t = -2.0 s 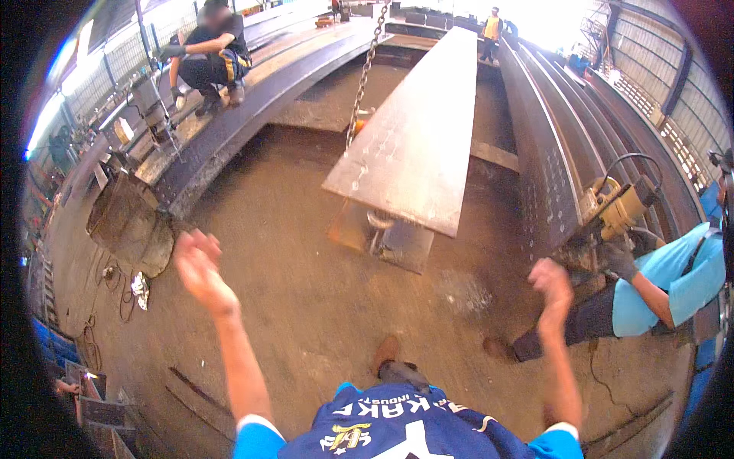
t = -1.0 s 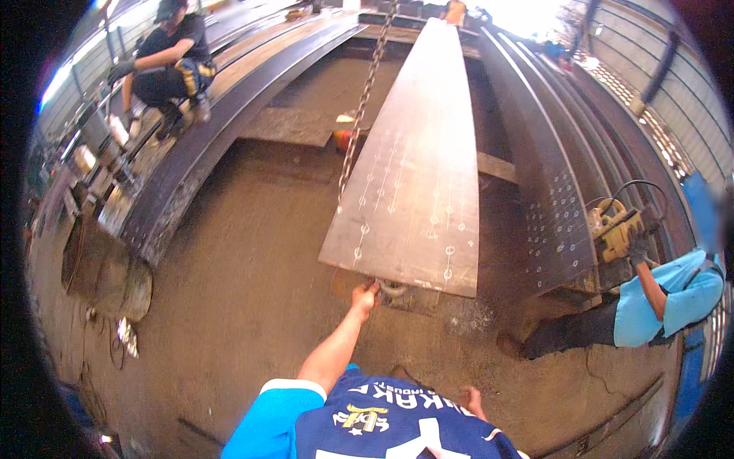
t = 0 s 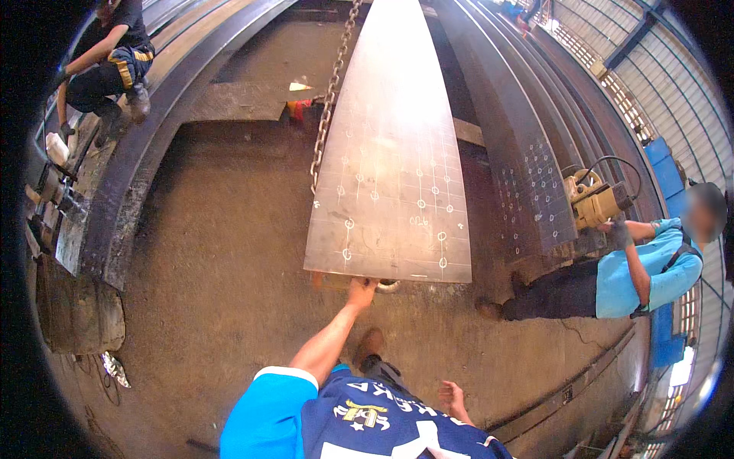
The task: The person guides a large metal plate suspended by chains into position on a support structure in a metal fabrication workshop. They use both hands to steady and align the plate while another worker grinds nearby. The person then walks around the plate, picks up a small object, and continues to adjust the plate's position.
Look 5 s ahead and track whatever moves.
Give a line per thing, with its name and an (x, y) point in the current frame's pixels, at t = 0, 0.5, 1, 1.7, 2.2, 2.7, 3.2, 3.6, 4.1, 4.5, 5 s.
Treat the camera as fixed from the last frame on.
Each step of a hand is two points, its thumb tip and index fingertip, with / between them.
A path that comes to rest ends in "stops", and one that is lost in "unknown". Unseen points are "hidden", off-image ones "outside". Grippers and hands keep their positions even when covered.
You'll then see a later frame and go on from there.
metal lifting hook on a chain: (383, 285) (382, 294) (260, 306) (374, 287) (398, 276) (408, 265) (400, 266) (398, 271) (392, 265) (399, 266) (399, 264)
left hand: (376, 278)/(372, 275) (377, 296)/(372, 296) (257, 311)/(250, 312) (363, 285)/(351, 287) (387, 275)/(375, 269) (397, 273)/(382, 262) (386, 275)/(378, 266) (389, 274)/(381, 264) (384, 268)/(369, 265) (384, 267)/(372, 269) (383, 264)/(371, 263)
right hand: (450, 385)/(442, 384) (444, 391)/(435, 391) (419, 363)/(412, 367) (435, 379)/(425, 378) (444, 373)/(432, 373) (444, 360)/(433, 360) (449, 350)/(441, 348) (441, 356)/(432, 357) (445, 394)/(440, 393) (471, 381)/(465, 380) (487, 363)/(477, 362)

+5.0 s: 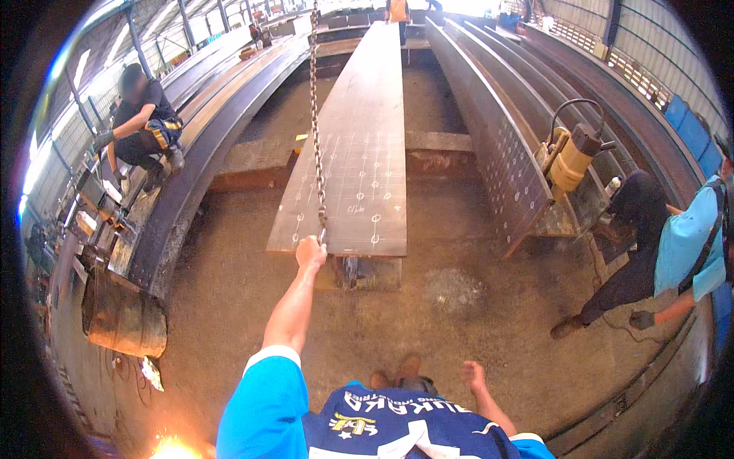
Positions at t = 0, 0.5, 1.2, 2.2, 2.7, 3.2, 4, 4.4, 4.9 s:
metal lifting hook on a chain: (321, 236) (320, 237) (316, 238) (304, 240) (301, 238) (306, 239) (319, 242) stops
right hand: (472, 360)/(464, 361) (458, 395)/(449, 394) (451, 384)/(445, 385) (437, 379)/(435, 375) (438, 375)/(433, 372) (439, 375)/(437, 373) (441, 384)/(433, 385) (443, 382)/(435, 382) (446, 378)/(437, 379)

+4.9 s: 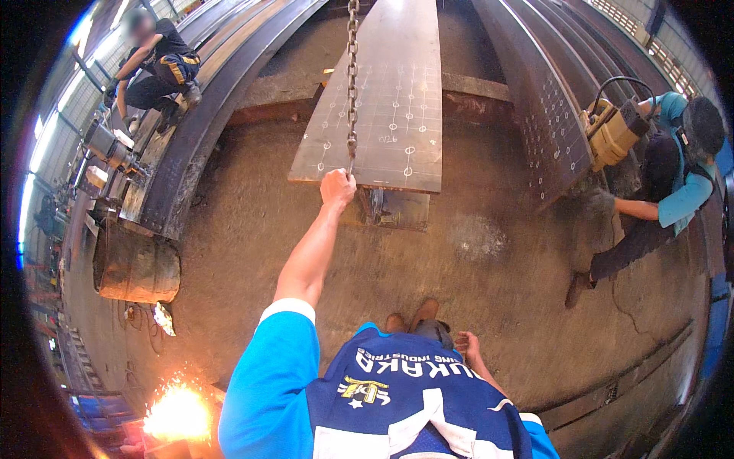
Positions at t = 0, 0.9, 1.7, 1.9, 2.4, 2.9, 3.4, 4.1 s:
metal lifting hook on a chain: (351, 168) (279, 149) stops
left hand: (352, 177)/(345, 180) (354, 260)/(335, 248) (336, 325)/(329, 323) (336, 323)/(329, 320) (322, 339)/(316, 336) (326, 330)/(320, 327) (321, 333)/(322, 332) (349, 322)/(343, 316)
right hand: (467, 331)/(457, 332) (468, 321)/(460, 321) (447, 314)/(441, 316) (445, 322)/(439, 325) (437, 339)/(433, 339) (436, 330)/(429, 333) (432, 331)/(427, 332) (456, 312)/(449, 312)

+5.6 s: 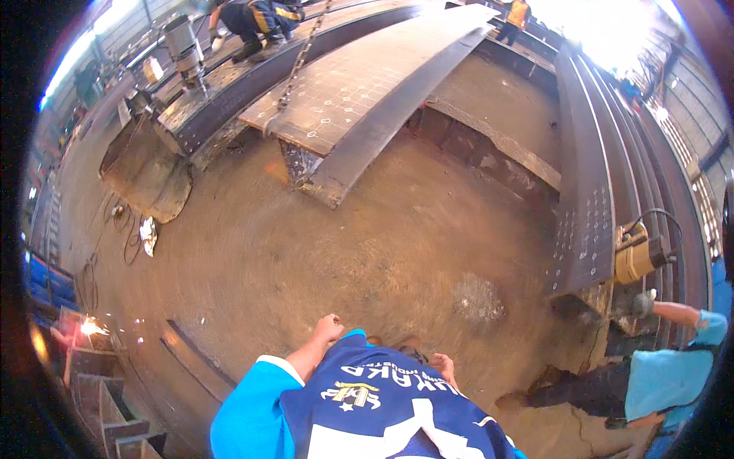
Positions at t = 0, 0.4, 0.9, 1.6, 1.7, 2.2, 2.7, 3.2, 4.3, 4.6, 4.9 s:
left hand: (340, 326)/(337, 318) (352, 324)/(349, 317) (463, 112)/(454, 82) (462, 113)/(458, 107) (456, 139)/(451, 135) (449, 133)/(445, 134) (461, 167)/(456, 170) (457, 134)/(453, 137) (457, 186)/(442, 191) (463, 184)/(452, 187) (456, 177)/(446, 181)
right hand: (441, 354)/(435, 354) (448, 358)/(441, 357) (550, 175)/(558, 157) (548, 50)/(550, 37) (543, 52)/(545, 40) (470, 113)/(463, 105) (461, 115)/(455, 110) (463, 115)/(458, 112) (535, 168)/(530, 171) (527, 161)/(525, 164) (512, 158)/(506, 156)

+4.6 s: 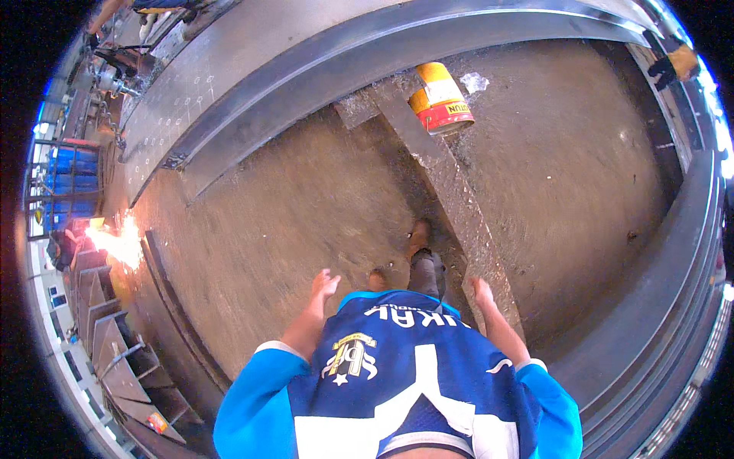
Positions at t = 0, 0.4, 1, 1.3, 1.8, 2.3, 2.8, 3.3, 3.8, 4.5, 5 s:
long steel I-beam with chalk marks: (315, 40) (315, 40) (315, 40) (315, 40) (315, 40) (315, 40) (306, 54) (307, 49) (297, 51) (289, 50) (281, 58)
left hand: (337, 278)/(327, 269) (319, 275)/(311, 267) (317, 303)/(308, 296) (316, 300)/(306, 294) (317, 314)/(307, 308) (286, 269)/(277, 265) (200, 164)/(210, 166) (206, 167)/(213, 171) (205, 166)/(212, 170) (203, 166)/(208, 169) (195, 170)/(202, 173)
right hand: (472, 285)/(470, 283) (426, 288)/(424, 276) (444, 312)/(441, 303) (429, 294)/(426, 291) (437, 304)/(434, 301) (434, 304)/(431, 296) (452, 309)/(455, 303) (466, 250)/(461, 253) (449, 255)/(446, 257) (438, 227)/(433, 231) (443, 219)/(441, 224)

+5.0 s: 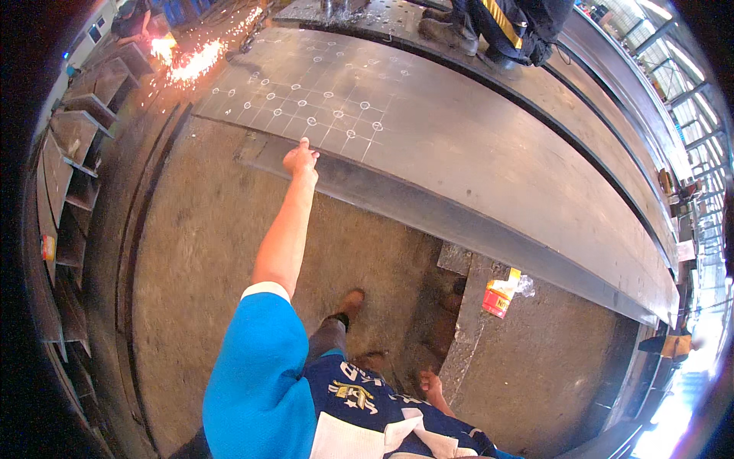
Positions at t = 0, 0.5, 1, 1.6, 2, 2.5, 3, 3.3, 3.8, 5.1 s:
long steel I-beam with chalk marks: (459, 143) (451, 145) (477, 173) (478, 174) (480, 169) (482, 165) (459, 151) (455, 146) (454, 150) (440, 148)
left hand: (306, 138)/(307, 148) (295, 131)/(297, 141) (278, 133)/(280, 140) (278, 134)/(280, 141) (281, 135)/(283, 144) (288, 137)/(290, 146) (297, 135)/(299, 144) (299, 135)/(301, 145) (294, 144)/(297, 153) (293, 155)/(296, 161)
right hand: (427, 372)/(421, 373) (428, 364)/(425, 364) (426, 379)/(422, 369) (513, 326)/(530, 312) (484, 332)/(496, 314) (440, 393)/(451, 379) (418, 399)/(428, 384) (412, 379)/(423, 364) (536, 253)/(528, 246) (499, 252)/(499, 245)

